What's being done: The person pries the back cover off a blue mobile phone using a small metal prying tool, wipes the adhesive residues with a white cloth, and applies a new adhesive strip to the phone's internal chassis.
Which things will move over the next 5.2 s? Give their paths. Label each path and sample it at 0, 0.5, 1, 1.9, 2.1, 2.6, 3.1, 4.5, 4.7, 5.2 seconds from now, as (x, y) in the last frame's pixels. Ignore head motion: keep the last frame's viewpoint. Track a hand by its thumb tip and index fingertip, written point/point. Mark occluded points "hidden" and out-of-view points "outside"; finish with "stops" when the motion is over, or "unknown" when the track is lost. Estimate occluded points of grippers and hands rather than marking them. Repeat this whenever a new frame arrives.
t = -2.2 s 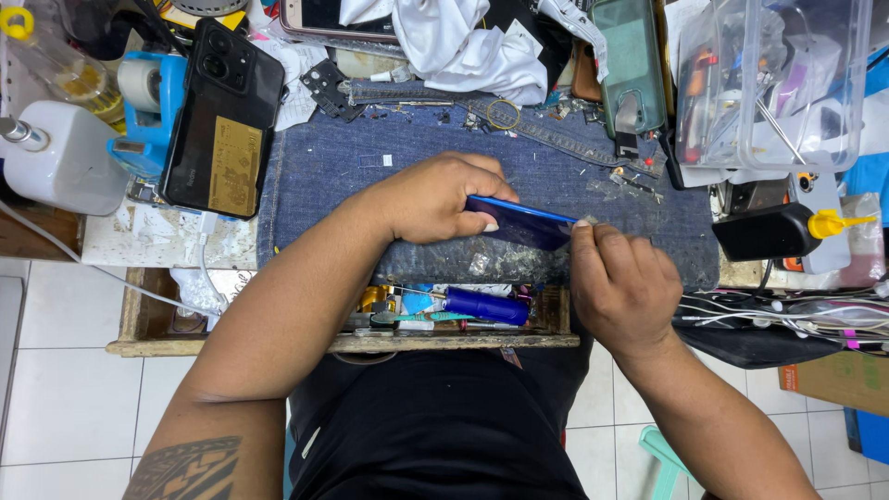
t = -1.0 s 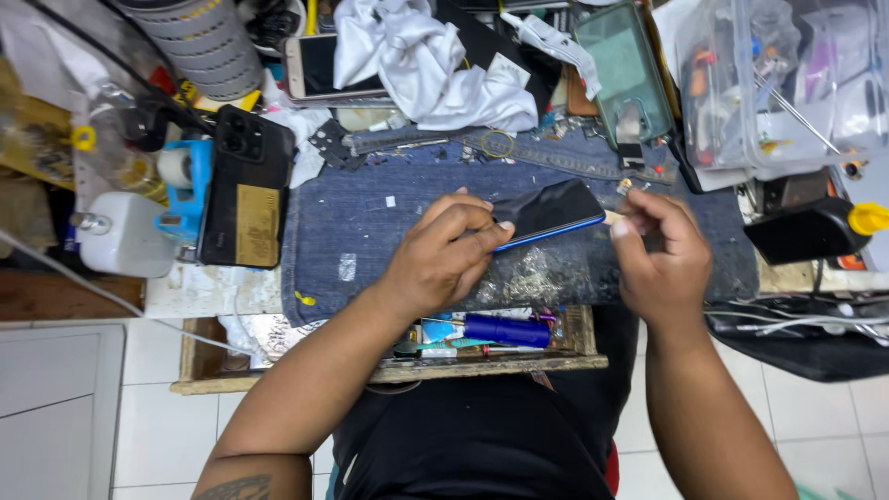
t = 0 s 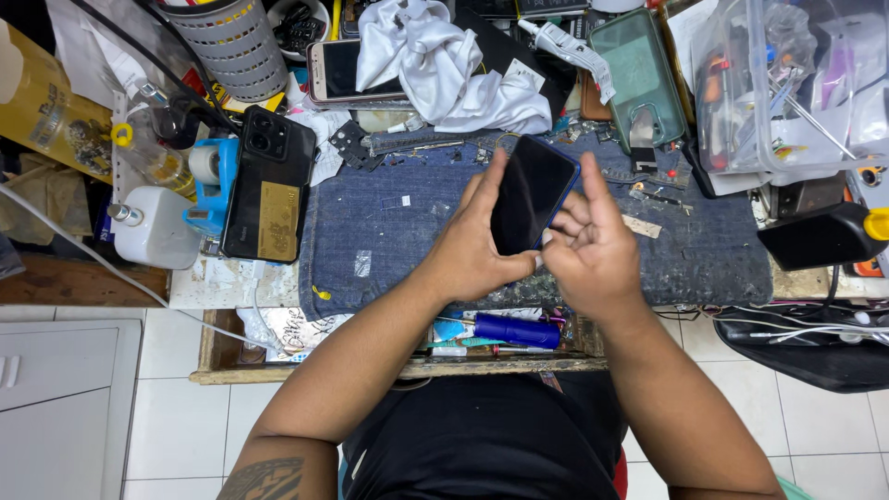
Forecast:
blue mobile phone: (532, 196) (531, 207) (533, 217) (542, 216) (542, 218) (547, 235) (554, 256) (511, 220) (512, 212) (513, 212)
left hand: (537, 263)/(497, 148) (543, 268)/(498, 156) (542, 277)/(508, 164) (554, 282)/(522, 163) (553, 281)/(518, 166) (550, 297)/(537, 180) (538, 307)/(558, 199) (525, 270)/(513, 164) (533, 272)/(501, 155) (533, 265)/(498, 151)
right hand: (548, 241)/(588, 157) (567, 216)/(587, 184) (579, 220)/(596, 212) (572, 237)/(593, 195) (581, 227)/(600, 218) (596, 244)/(613, 246) (604, 281)/(622, 283) (537, 239)/(554, 180) (539, 233)/(559, 173) (549, 204)/(573, 184)

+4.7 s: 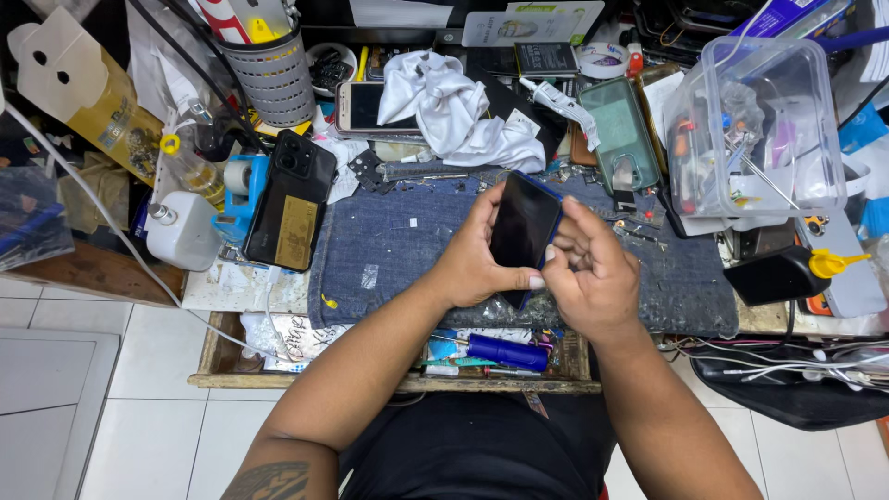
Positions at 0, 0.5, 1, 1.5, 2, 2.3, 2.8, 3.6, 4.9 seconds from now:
blue mobile phone: (524, 231) (525, 231) (539, 246) (544, 260) (555, 286) (561, 289) (567, 309) (542, 266) (524, 245)
left hand: (541, 285)/(515, 181) (541, 280)/(512, 178) (537, 301)/(530, 192) (533, 307)/(549, 204) (534, 324)/(568, 229) (532, 323)/(572, 238) (531, 324)/(589, 268) (521, 269)/(564, 230) (503, 271)/(527, 172)
right hand: (548, 250)/(569, 197) (557, 224)/(580, 208) (585, 252)/(595, 252) (592, 279)/(603, 275) (598, 275)/(609, 260) (597, 278)/(607, 265) (603, 297)/(611, 291) (569, 291)/(576, 283) (524, 226)/(533, 210)

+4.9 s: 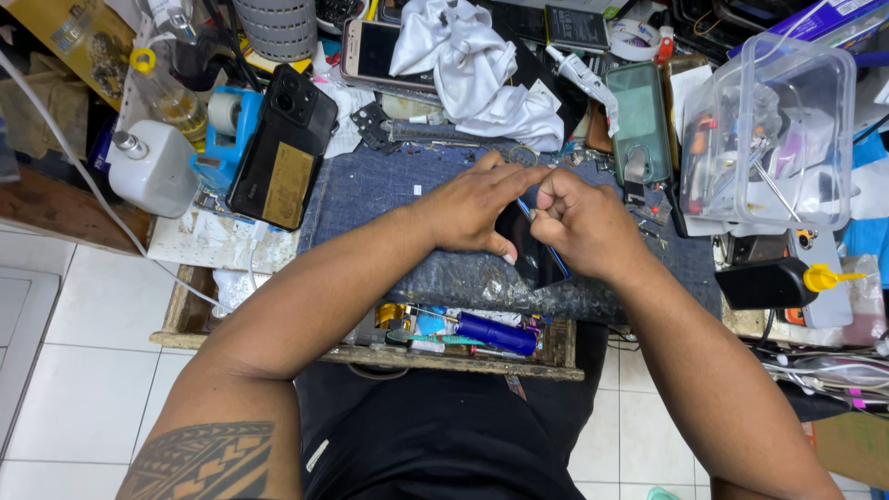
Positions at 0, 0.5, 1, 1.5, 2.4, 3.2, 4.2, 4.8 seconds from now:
blue mobile phone: (535, 243) (532, 223) (522, 230) (543, 231) (532, 232) (562, 209) stops
left hand: (507, 266)/(551, 167) (518, 237)/(527, 160) (507, 235)/(508, 207) (512, 238)/(535, 171) (527, 245)/(548, 155) (568, 250)/(545, 116) (570, 247)/(544, 114) (569, 257)/(560, 132)
right hand: (538, 223)/(550, 208) (536, 202)/(548, 196) (535, 280)/(545, 223) (535, 287)/(577, 229) (531, 284)/(552, 230) (577, 223)/(604, 161) (579, 229)/(600, 182) (583, 214)/(606, 202)

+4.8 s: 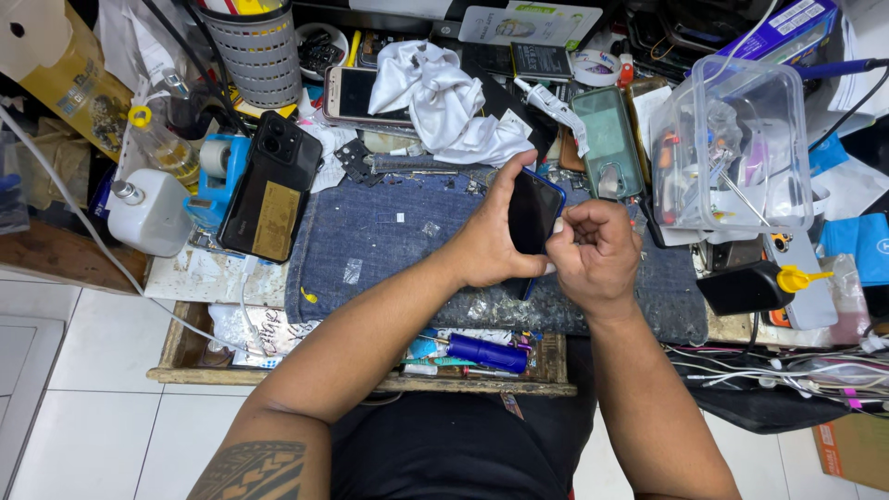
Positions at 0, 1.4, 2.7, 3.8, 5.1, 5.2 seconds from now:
blue mobile phone: (533, 222) (529, 221) (535, 214) (538, 235) (526, 228) (505, 222)
left hand: (549, 266)/(527, 150) (539, 261)/(522, 145) (539, 260)/(529, 148) (539, 287)/(555, 177) (538, 262)/(527, 152) (528, 240)/(505, 141)
right hand: (558, 224)/(578, 211) (549, 232)/(568, 214) (548, 247)/(568, 187) (582, 226)/(577, 214) (553, 257)/(572, 212) (564, 246)/(570, 210)

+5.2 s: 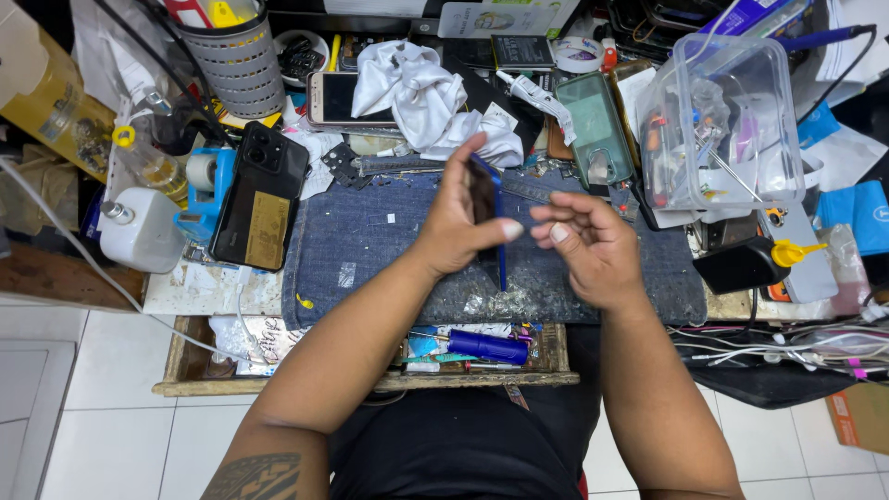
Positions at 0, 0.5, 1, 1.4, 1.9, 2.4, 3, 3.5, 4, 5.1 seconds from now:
blue mobile phone: (490, 215) (465, 213) (465, 218) (467, 220) (469, 222) (480, 221) (483, 256) (490, 261) (491, 269) (487, 269)
left hand: (514, 232)/(484, 135) (440, 186)/(446, 132) (430, 200)/(440, 133) (437, 207)/(441, 134) (435, 224)/(440, 126) (464, 234)/(442, 151) (478, 292)/(481, 223) (479, 289)/(489, 235) (479, 283)/(486, 251) (476, 281)/(486, 251)
right hand: (552, 235)/(555, 198) (508, 283)/(516, 238) (517, 292)/(525, 237) (518, 300)/(527, 239) (501, 314)/(538, 244) (534, 276)/(547, 225) (540, 254)/(543, 230) (573, 262)/(582, 252) (571, 270)/(559, 241) (542, 264)/(537, 260)

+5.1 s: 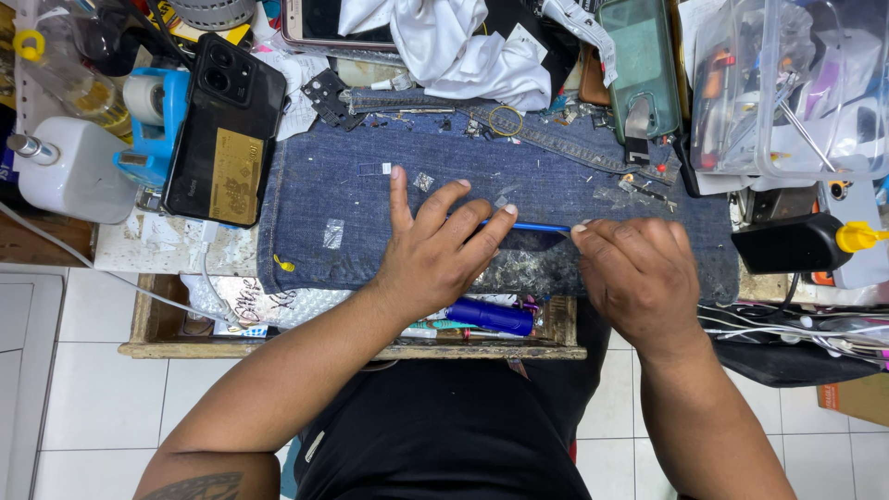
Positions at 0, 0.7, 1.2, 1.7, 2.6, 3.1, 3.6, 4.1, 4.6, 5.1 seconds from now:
blue mobile phone: (511, 235) (509, 233) (508, 233) (505, 234) (494, 222) (487, 208) (485, 212) (481, 214) stops
small flat metal prying tool: hidden hidden hidden hidden (574, 146) (547, 109) (533, 123) (528, 130) (545, 136) (540, 121)
left hand: (496, 246)/(513, 212) (493, 241)/(510, 209) (493, 249)/(509, 212) (491, 254)/(508, 208) (479, 255)/(505, 188) (480, 250)/(497, 182) (480, 252)/(494, 188) (479, 253)/(492, 189) stops
right hand: (582, 236)/(578, 233) (572, 241)/(569, 229) (582, 237)/(570, 224) (576, 241)/(571, 229) (548, 208)/(546, 193) (538, 201)/(541, 186) (536, 212)/(534, 194) (534, 218)/(530, 195) (540, 214)/(549, 199) (550, 209)/(542, 191)

